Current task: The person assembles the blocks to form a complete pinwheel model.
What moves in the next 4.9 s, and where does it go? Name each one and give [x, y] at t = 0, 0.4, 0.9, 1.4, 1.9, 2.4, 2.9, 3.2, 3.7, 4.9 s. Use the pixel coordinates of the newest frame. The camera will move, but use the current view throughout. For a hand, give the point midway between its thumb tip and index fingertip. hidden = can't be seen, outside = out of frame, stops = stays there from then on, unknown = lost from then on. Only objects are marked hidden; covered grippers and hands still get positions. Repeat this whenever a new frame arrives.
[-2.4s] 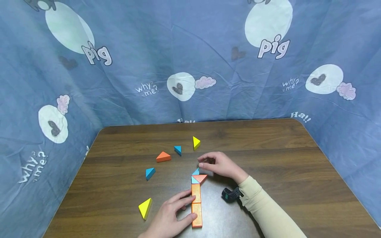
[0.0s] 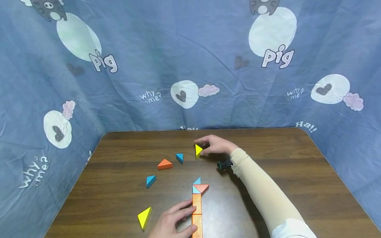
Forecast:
yellow triangle block: [198, 150] [198, 151] [198, 152] [198, 153] [196, 157] [195, 161] [193, 166] [193, 170] [193, 172] [194, 175]
right hand: [192, 147] [193, 148] [193, 149] [194, 150] [192, 153] [191, 157] [189, 163] [188, 165] [188, 169] [187, 170]

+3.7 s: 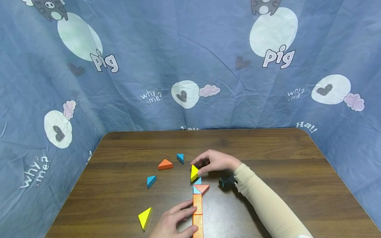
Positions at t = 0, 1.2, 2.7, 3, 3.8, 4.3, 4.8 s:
right hand: [189, 169] [188, 170] [189, 171] [189, 171] [191, 166] [201, 171] [199, 204]

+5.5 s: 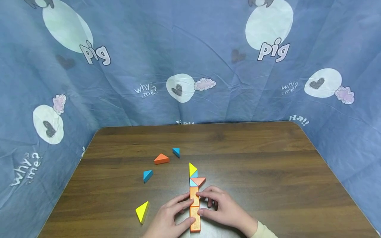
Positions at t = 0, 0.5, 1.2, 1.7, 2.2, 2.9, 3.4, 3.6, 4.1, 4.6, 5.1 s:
left hand: [189, 208] [190, 208] [189, 208] [174, 193] [162, 154] [170, 147] [173, 150] [173, 150] stops

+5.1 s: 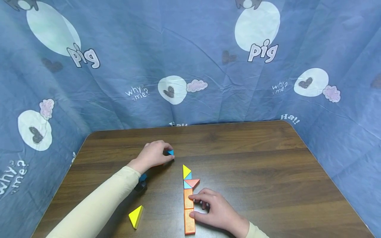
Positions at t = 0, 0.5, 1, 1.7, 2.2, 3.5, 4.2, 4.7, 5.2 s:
small blue triangle block: [171, 153] [171, 153] [171, 153] [169, 163] [170, 171] [177, 176] [177, 177] [179, 175] [179, 175]
left hand: [169, 154] [168, 153] [168, 154] [166, 165] [167, 173] [173, 178] [170, 176] [171, 176] [173, 175]

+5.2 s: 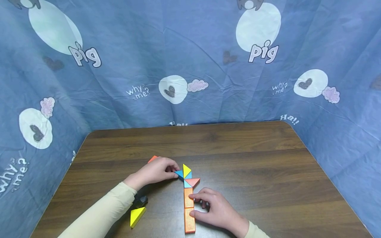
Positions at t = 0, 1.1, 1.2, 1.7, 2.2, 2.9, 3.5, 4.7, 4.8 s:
left hand: [173, 174] [153, 153] [149, 152] [141, 155] [140, 155] [144, 157] [146, 159] stops

